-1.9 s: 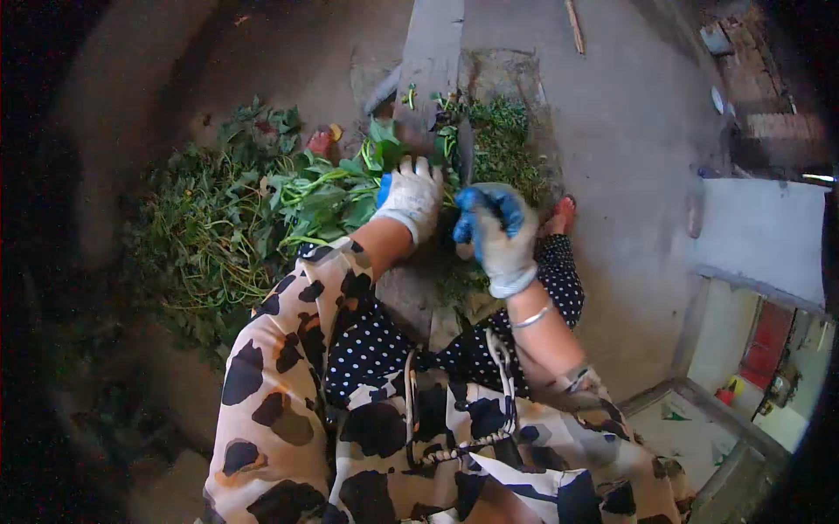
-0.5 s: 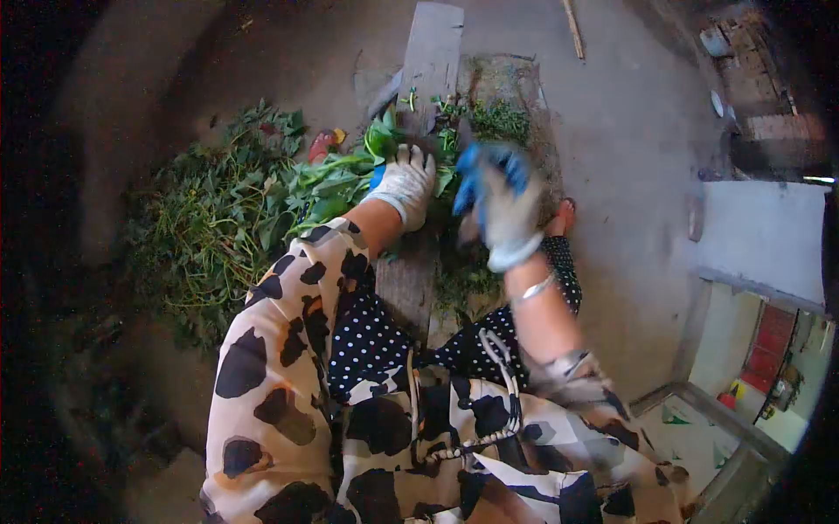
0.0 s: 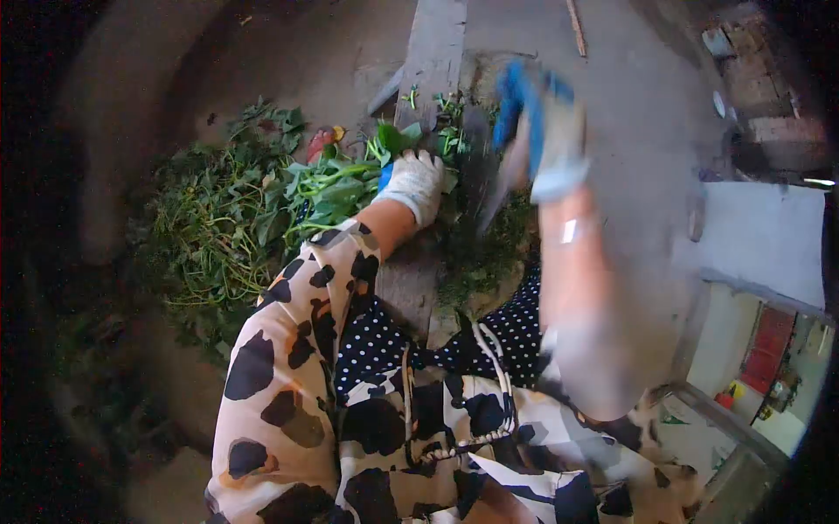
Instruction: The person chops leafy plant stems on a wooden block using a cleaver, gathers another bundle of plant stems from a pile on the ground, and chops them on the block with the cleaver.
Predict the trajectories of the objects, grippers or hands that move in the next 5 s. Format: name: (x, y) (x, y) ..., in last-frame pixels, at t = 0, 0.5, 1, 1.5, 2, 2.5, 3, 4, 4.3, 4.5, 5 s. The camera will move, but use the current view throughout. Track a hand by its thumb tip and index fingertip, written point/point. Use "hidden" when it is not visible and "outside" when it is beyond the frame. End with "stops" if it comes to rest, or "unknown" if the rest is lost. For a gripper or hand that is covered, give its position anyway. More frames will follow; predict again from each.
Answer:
cleaver with wooden handle: (493, 190) (494, 193) (500, 158) (494, 124) (467, 214) (485, 179) (493, 155) (480, 222) (479, 220) (480, 217) (483, 213)
small bunch of leafy stems: (351, 181) (358, 180) (357, 180) (361, 177) (352, 179) (357, 185) (364, 185) (372, 169) (233, 64) (253, 6) (379, 160)
left hand: (427, 195)/(427, 167) (424, 199)/(430, 161) (429, 204)/(432, 164) (438, 200)/(439, 159) (410, 210)/(419, 155) (422, 200)/(426, 164) (429, 200)/(429, 169) (401, 163)/(395, 140) outside (351, 154)/(353, 131) (442, 174)/(442, 145)
right hand: (517, 72)/(510, 88) (493, 94)/(496, 100) (501, 53)/(498, 61) (507, 3)/(496, 12) (470, 161)/(467, 159) (503, 63)/(495, 71) (484, 51)/(487, 61) (495, 148)/(492, 160) stops

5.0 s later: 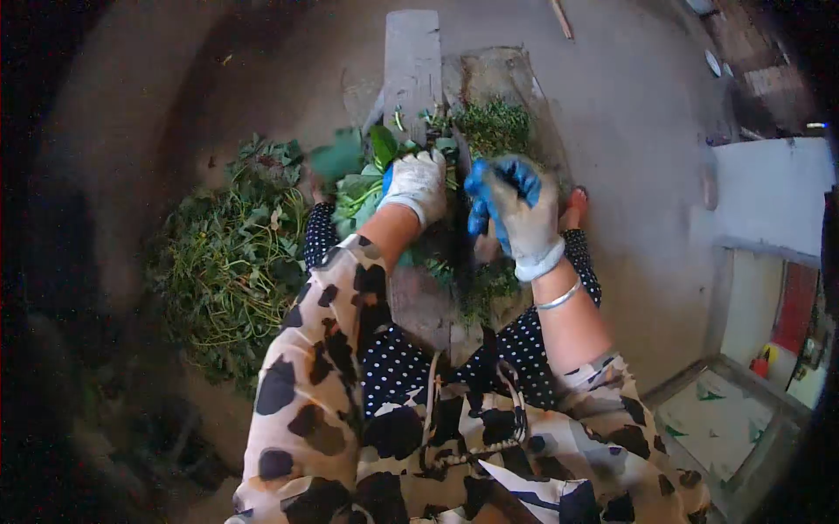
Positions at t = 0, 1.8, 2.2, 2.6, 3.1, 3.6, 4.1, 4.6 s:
cleaver with wooden handle: (472, 242) (485, 238) (491, 191) (486, 216) stops
small bunch of leafy stems: (370, 187) (364, 201) (375, 205) (324, 201) (305, 230) (312, 224) (383, 200) (383, 222)
heap of chopped greens: (498, 138) (498, 138) (498, 138) (498, 138) (498, 170) (506, 178) (527, 131) hidden
left hand: (435, 192)/(431, 162) (429, 226)/(421, 185) (428, 226)/(421, 184) (418, 208)/(397, 168) (401, 256)/(387, 210) (408, 262)/(402, 212) (437, 243)/(437, 171) (372, 330)/(334, 280)
right hand: (481, 171)/(482, 181) (469, 160)/(469, 152) (468, 86)/(469, 90) (535, 161)/(536, 133) (456, 211)/(444, 199) (492, 200)/(464, 171) (499, 272)/(501, 250) (489, 345)/(488, 325)

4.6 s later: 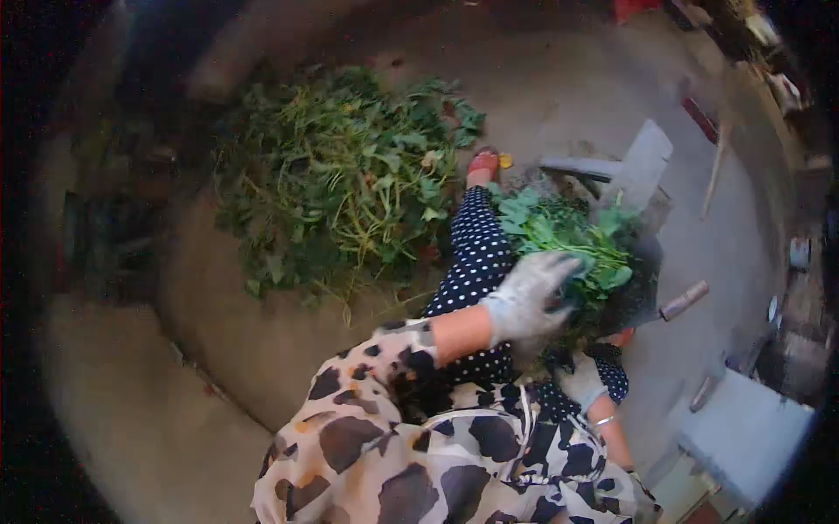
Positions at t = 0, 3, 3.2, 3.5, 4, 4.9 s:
single long vine stem: hidden (348, 279) (352, 255) (356, 313) hidden hidden
left hand: (556, 305)/(567, 260) (336, 230)/(341, 243) (373, 277)/(369, 271) (234, 234)/(235, 213) (243, 258)/(243, 256) (374, 245)/(377, 238)
right hand: (555, 367)/(560, 353) (437, 300)/(427, 255) (382, 313)/(365, 264) (404, 307)/(397, 290) (432, 319)/(428, 300) (447, 309)/(440, 292)

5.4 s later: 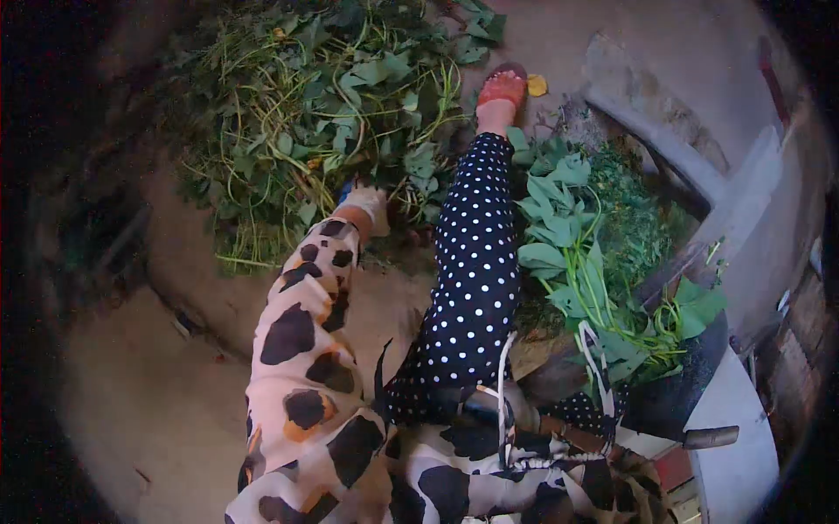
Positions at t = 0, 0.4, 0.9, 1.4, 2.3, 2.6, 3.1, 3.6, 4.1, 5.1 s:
large bundle of long leafy stems: (334, 144) (324, 152) (249, 212) (268, 427) outside outside outside (296, 463) (295, 450) (291, 437)
thin vine tie: hidden hidden hidden hidden hidden hidden outside (285, 523) outside hidden
left hand: (378, 228)/(378, 203) (367, 219)/(364, 203) (221, 321)/(215, 310) (304, 500)/(276, 478) unknown
right hand: (492, 86)/(501, 73) (483, 195)/(481, 175) (486, 441)/(490, 414) outside/(345, 510) unknown

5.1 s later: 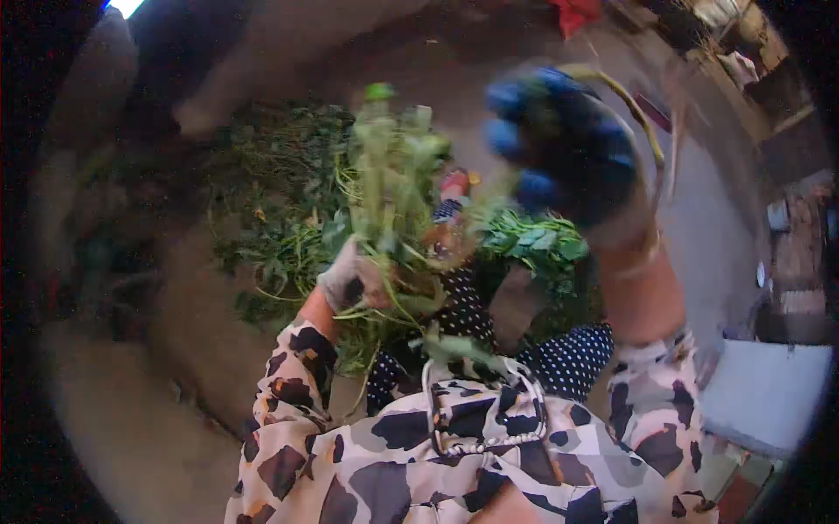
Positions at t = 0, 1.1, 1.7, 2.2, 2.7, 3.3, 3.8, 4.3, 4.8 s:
large bundle of long leafy stems: (391, 216) (340, 259) (343, 250) (379, 220) (455, 207) (435, 178) (434, 167) (420, 167) (408, 157)
left hand: (379, 261)/(389, 256) (301, 313)/(321, 287) (330, 312)/(335, 271) (385, 293)/(382, 257) (411, 238)/(443, 221) (413, 199)/(441, 187) (472, 244)/(509, 181) (501, 221)/(508, 207) (496, 212)/(513, 192)
right hand: (569, 126)/(530, 130) (486, 216)/(481, 216) (377, 272)/(366, 250) (395, 259)/(394, 231) (422, 270)/(413, 238) (481, 211)/(450, 198) (506, 229)/(474, 224) (492, 162)/(514, 166) (502, 220)/(533, 180)

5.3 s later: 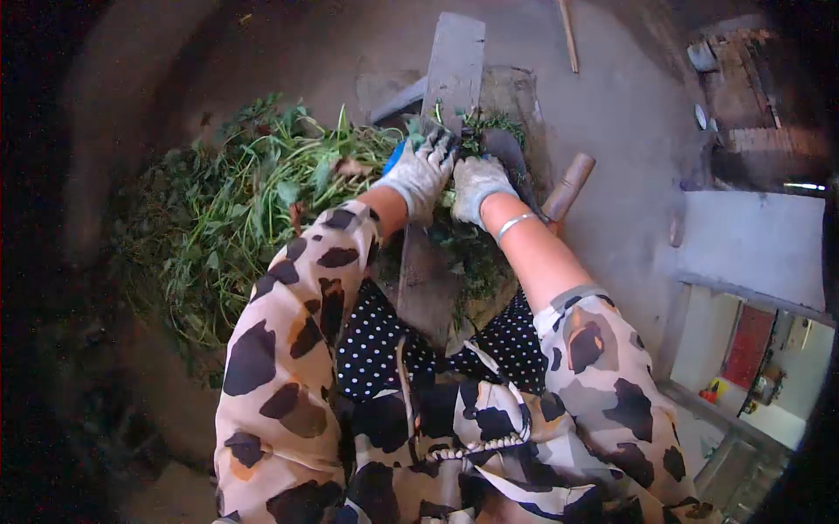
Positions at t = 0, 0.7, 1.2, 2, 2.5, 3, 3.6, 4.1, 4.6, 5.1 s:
cleaver with wooden handle: (527, 190) (548, 154) (541, 179) (527, 183) (532, 183) (518, 184) (503, 191) (514, 187) (514, 148) (479, 240)
large bundle of long leafy stems: (321, 177) (355, 181) (356, 170) (346, 174) (346, 176) (341, 172) (339, 177) (337, 175) (331, 166) (329, 165)
left hand: (426, 214)/(451, 148) (432, 210)/(439, 175) (432, 207)/(437, 172) (434, 211)/(439, 177) (438, 211)/(442, 177) (440, 206)/(444, 173) (444, 207)/(449, 174) (446, 205)/(450, 171) (447, 190)/(449, 160) (452, 199)/(452, 163)
right hand: (462, 205)/(465, 177) (557, 60)/(547, 65) (554, 102)/(546, 101) (550, 108)/(541, 113) (557, 104)/(553, 99) (532, 92)/(528, 95) (531, 154)/(523, 153) (540, 109)/(534, 117) (541, 36)/(528, 52) (476, 210)/(489, 150)

